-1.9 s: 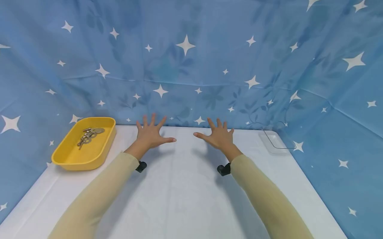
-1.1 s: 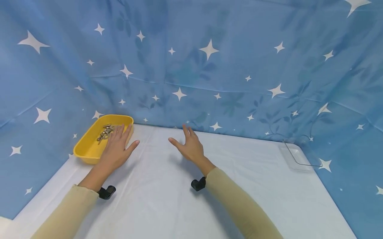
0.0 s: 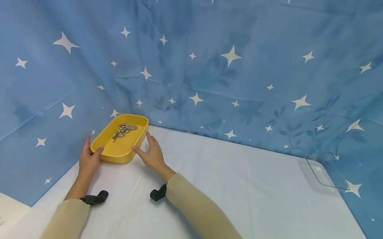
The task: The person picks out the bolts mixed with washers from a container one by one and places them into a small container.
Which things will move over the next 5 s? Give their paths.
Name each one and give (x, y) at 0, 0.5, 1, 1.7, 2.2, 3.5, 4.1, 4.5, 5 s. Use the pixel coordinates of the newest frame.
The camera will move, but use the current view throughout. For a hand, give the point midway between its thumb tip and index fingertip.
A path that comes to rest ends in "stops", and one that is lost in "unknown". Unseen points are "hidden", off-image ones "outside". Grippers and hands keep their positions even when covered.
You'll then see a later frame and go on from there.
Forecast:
yellow plastic tray: (120, 138) (123, 138) (128, 141) (145, 145) (160, 147) (199, 151) (216, 153) (228, 155) (237, 156)
left hand: (95, 140) (99, 143) (107, 146) (128, 148) (144, 149) (186, 153) (203, 155) (217, 157) (224, 155)
right hand: (142, 139) (137, 140) (143, 144) (162, 148) (178, 150) (218, 156) (237, 159) (250, 161) (260, 161)

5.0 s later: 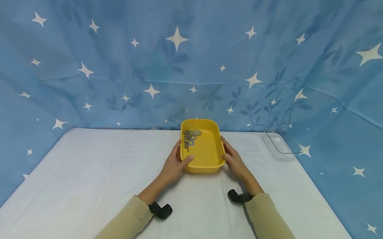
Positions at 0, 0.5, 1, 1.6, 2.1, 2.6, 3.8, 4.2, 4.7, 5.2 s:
small metal bolt: (189, 149) (189, 149) (189, 149) (189, 149) (189, 149) (189, 149) (189, 149) (189, 149) (186, 145) (188, 140)
right hand: (225, 146) (225, 145) (226, 143) (225, 133) (202, 132) (196, 140) (189, 144) (188, 145) (189, 144) (190, 140)

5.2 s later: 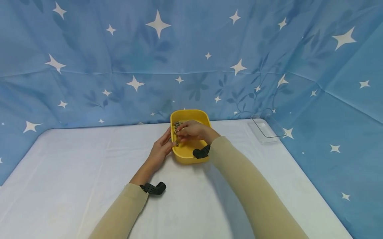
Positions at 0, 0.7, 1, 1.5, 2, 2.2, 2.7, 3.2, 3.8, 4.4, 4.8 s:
small clear plastic container: (266, 129) (266, 129) (266, 129) (266, 129) (266, 129) (266, 129) (266, 129) (266, 129) (265, 128) (255, 128) (248, 128)
small metal bolt: (178, 133) (186, 126) (190, 124) (209, 120) (237, 115) (245, 115) (260, 118) (260, 122) (256, 124) (244, 125) (238, 125)
right hand: (179, 133) (188, 128) (193, 127) (213, 122) (241, 114) (249, 114) (264, 119) (263, 123) (259, 125) (248, 125) (242, 126)

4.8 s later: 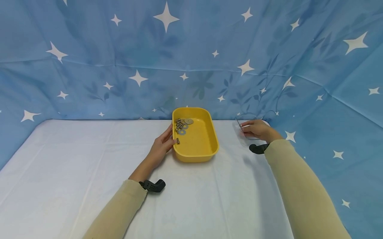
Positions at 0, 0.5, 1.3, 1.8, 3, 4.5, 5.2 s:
right hand: (245, 127) (241, 130) (242, 130) (243, 130) (216, 115) (182, 136) (178, 138)

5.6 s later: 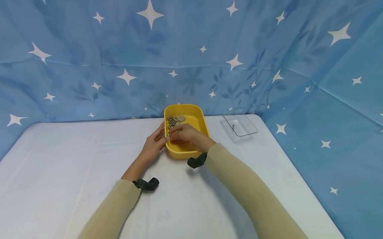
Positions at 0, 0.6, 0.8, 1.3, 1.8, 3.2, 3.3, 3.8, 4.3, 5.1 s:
small metal bolt: (170, 136) (181, 131) (190, 124) (217, 114) (233, 115) (230, 122) (230, 122) (230, 122) (231, 125) (233, 126)
right hand: (172, 135) (183, 130) (192, 124) (219, 113) (236, 113) (233, 122) (233, 122) (233, 122) (233, 121) (226, 109)

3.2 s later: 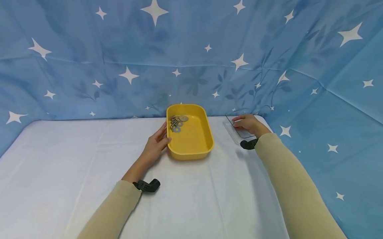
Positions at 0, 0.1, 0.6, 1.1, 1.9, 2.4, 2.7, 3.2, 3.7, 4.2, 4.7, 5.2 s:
right hand: (236, 123) (236, 123) (236, 123) (237, 122) (229, 110) (208, 110) (196, 114) (183, 124) (178, 125) (176, 128) stops

